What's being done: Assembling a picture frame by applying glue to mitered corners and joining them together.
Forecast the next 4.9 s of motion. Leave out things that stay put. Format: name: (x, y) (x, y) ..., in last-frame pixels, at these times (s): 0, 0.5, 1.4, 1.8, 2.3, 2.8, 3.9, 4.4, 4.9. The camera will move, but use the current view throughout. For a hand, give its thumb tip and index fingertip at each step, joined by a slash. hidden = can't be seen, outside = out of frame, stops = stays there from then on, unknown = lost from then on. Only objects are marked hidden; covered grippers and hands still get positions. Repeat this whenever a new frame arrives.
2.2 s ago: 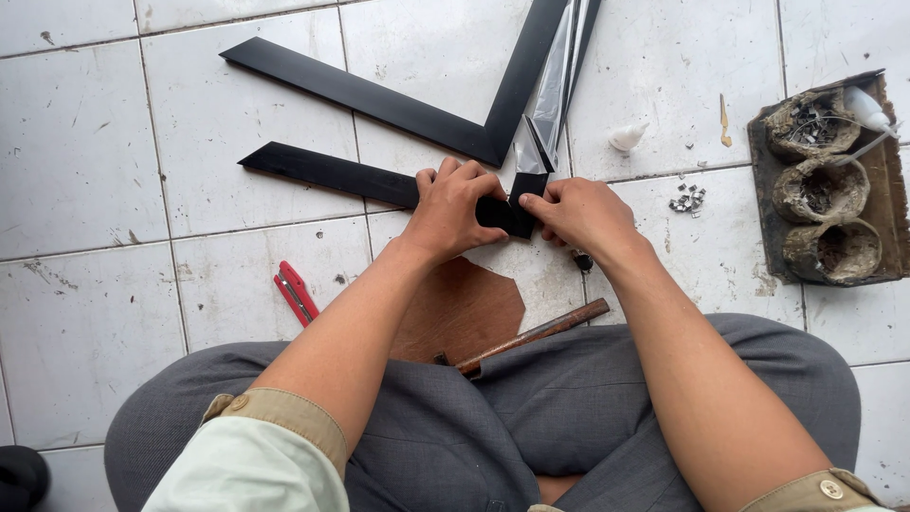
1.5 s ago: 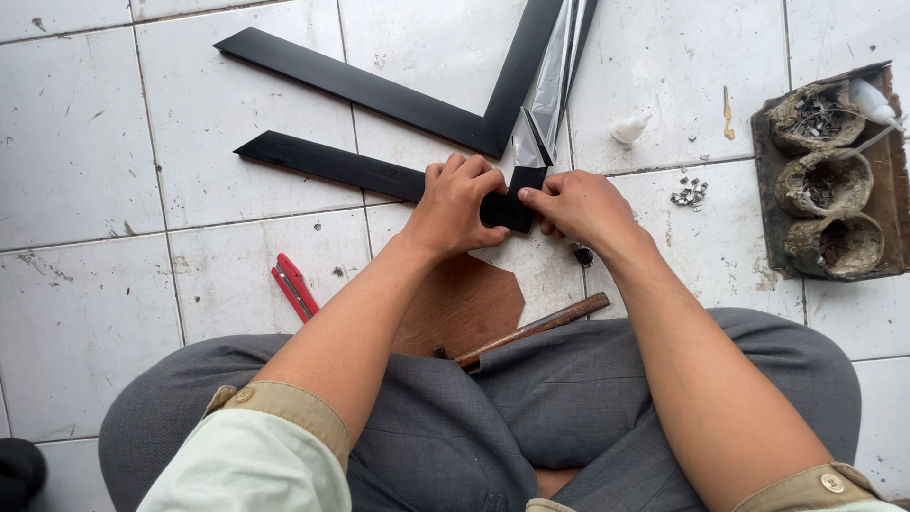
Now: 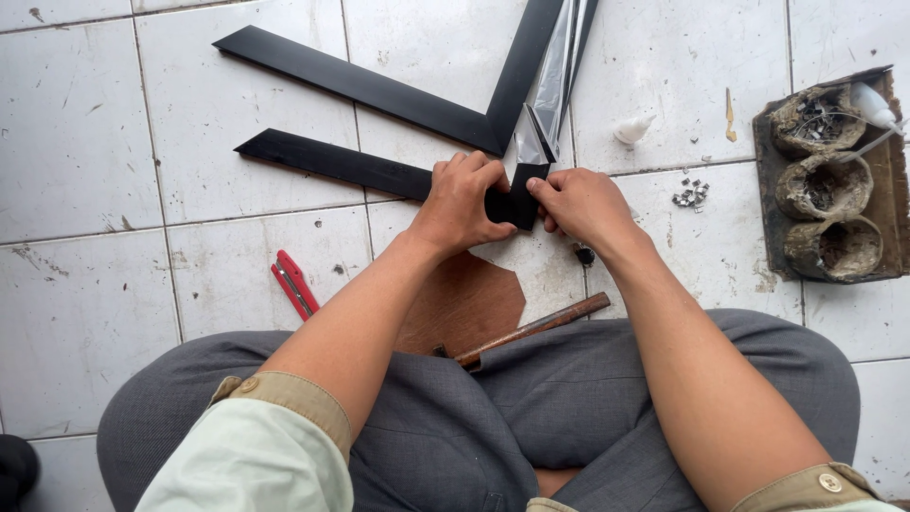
small white glue bottle: (631, 131) (631, 131) (631, 131) (631, 131) (631, 131) (631, 131) (631, 131) (595, 201) (565, 250)
left hand: (506, 226)/(502, 191) (509, 231)/(520, 183) (518, 233)/(546, 192) (516, 231)/(541, 200) stops
right hand: (531, 184)/(542, 216) (532, 181)/(544, 217) (518, 215)/(538, 241) (537, 215)/(540, 238) (524, 216)/(535, 242) (533, 236)/(540, 247) (628, 173)/(675, 123) (594, 213)/(594, 207) (570, 266)/(581, 260)

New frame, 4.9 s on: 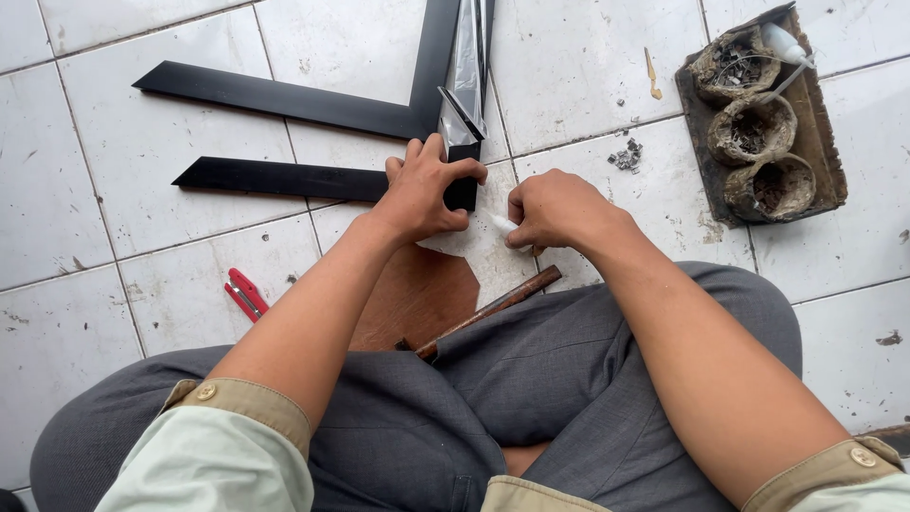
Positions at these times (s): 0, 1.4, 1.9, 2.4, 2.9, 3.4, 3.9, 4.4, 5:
small white glue bottle: (508, 228) (499, 224) (499, 224) (500, 224) (500, 224) (499, 223) (500, 223) (541, 131) (536, 130)
right hand: (514, 243)/(525, 236) (503, 243)/(523, 233) (500, 240)/(524, 229) (497, 241)/(525, 229) (499, 238)/(525, 229) (497, 243)/(522, 233) (502, 242)/(522, 231) (541, 145)/(549, 123) (486, 218)/(484, 203)

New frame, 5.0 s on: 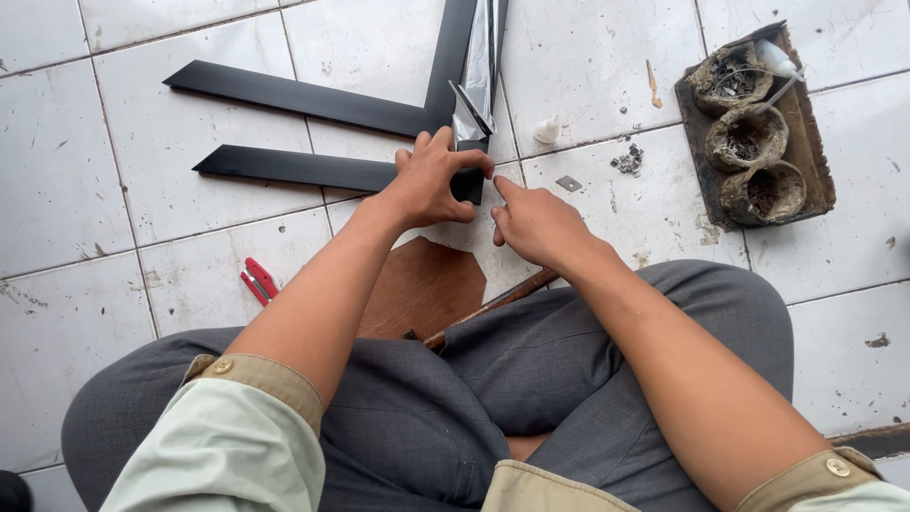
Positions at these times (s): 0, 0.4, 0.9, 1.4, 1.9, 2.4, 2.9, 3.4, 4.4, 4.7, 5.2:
black L-shaped frame section with peeling plastic film: (466, 182) (465, 179) (465, 181) (463, 181) (453, 181) (454, 175) (451, 177) (452, 180) (421, 150) (424, 134) (434, 155)
left hand: (464, 210)/(485, 178) (463, 209)/(483, 179) (465, 210)/(485, 179) (460, 208)/(482, 179) (447, 205)/(469, 180) (474, 202)/(466, 201) (432, 201)/(427, 165) (392, 118)/(423, 164) (381, 123)/(327, 58) (437, 172)/(370, 31) (453, 178)/(399, 87)
right hand: (495, 213)/(492, 200) (471, 266)/(481, 279) (470, 210)/(502, 221) (510, 173)/(521, 209) (507, 174)/(516, 205) (510, 171)/(519, 202) (505, 165)/(505, 187) (492, 136)/(468, 156) (450, 166)/(471, 144) (442, 149)/(473, 139) (454, 155)/(468, 127)

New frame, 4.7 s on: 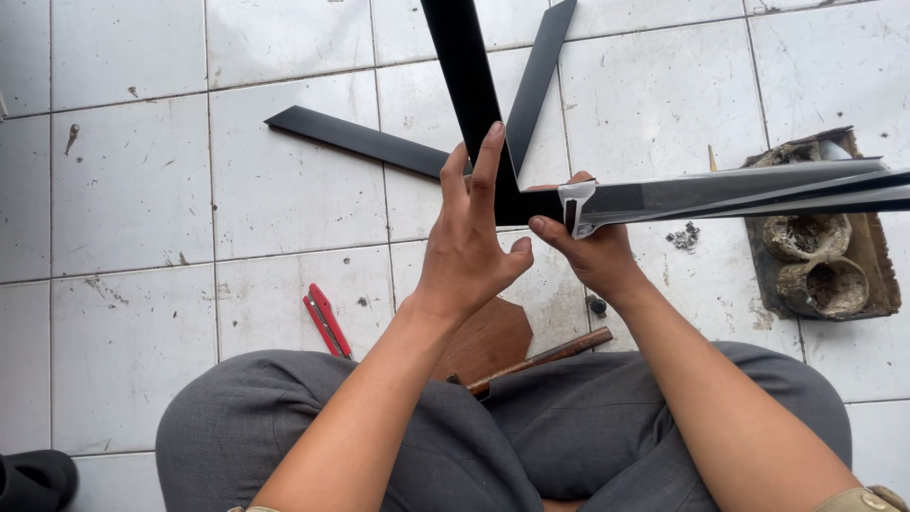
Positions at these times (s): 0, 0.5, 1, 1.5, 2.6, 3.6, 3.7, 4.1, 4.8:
black L-shaped frame section with peeling plastic film: (512, 206) (513, 222) (520, 232) (512, 225) (491, 237) (504, 244) stops
small white glue bottle: (610, 206) (610, 206) (610, 206) (610, 206) (610, 206) (567, 246) stops
left hand: (517, 240)/(489, 125) (531, 247)/(495, 164) (531, 246)/(506, 172) (540, 246)/(488, 169) (498, 245)/(488, 212) (502, 248)/(511, 221) stops
right hand: (523, 219)/(552, 213) (529, 222)/(543, 197) (519, 210)/(549, 203) (532, 203)/(527, 186) (664, 203)/(666, 164) (547, 262)/(543, 252) (546, 262)/(542, 251) (546, 262)/(543, 251) (546, 256)/(550, 255)

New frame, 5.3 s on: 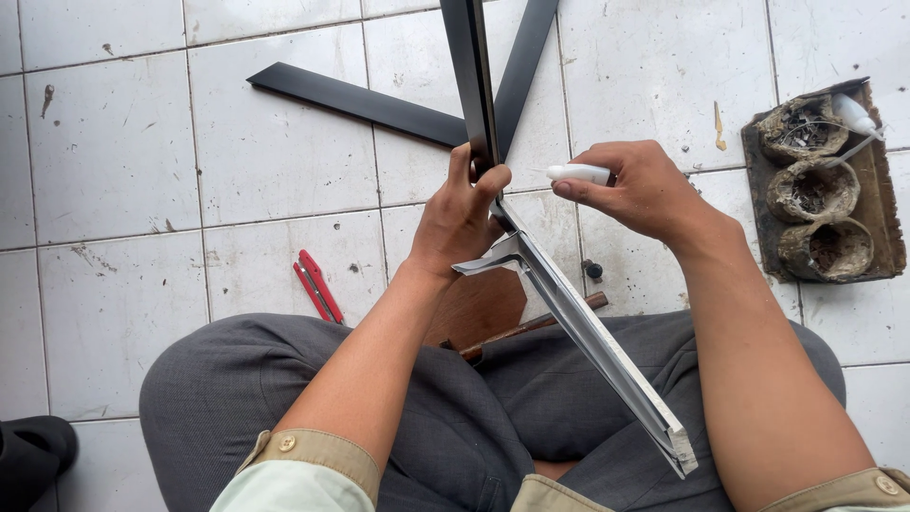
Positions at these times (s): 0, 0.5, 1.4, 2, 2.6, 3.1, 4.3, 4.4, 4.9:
black L-shaped frame section with peeling plastic film: (498, 202) (494, 204) (492, 202) (494, 194) (517, 181) stops
small white glue bottle: (583, 175) (583, 147) (574, 167) (574, 163) (575, 176) (574, 175) (581, 170) stops
right hand: (558, 184)/(561, 184) (565, 152)/(565, 145) (558, 183)/(556, 166) (556, 179)/(550, 156) (557, 192)/(552, 182) (556, 192)/(555, 187) (563, 187)/(564, 187) stops

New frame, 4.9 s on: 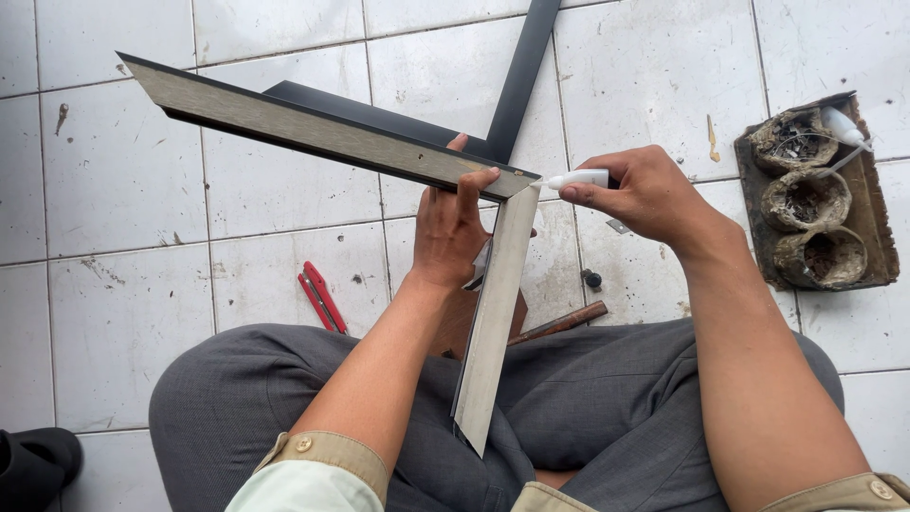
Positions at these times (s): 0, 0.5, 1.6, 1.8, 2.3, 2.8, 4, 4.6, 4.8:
black L-shaped frame section with peeling plastic film: (520, 191) (511, 178) (535, 187) (531, 181) (523, 174) (484, 179) (527, 192) (541, 190) (540, 192)
small white glue bottle: (583, 179) (611, 134) (615, 158) (615, 158) (615, 158) (615, 158) hidden hidden hidden
left hand: (505, 204)/(499, 172) (489, 197)/(478, 169) (513, 199)/(502, 170) (521, 201)/(506, 165) (522, 197)/(496, 158) (451, 191)/(463, 162) (462, 127)/(468, 139) (553, 184)/(515, 174) (488, 152)/(512, 185)
right hand: (566, 197)/(568, 195) (605, 134)/(604, 127) (517, 171)/(562, 137) (539, 150)/(579, 128) (612, 118)/(591, 147) (517, 221)/(511, 141) (559, 140)/(542, 147) (612, 110)/(561, 148) (612, 111)/(559, 149)

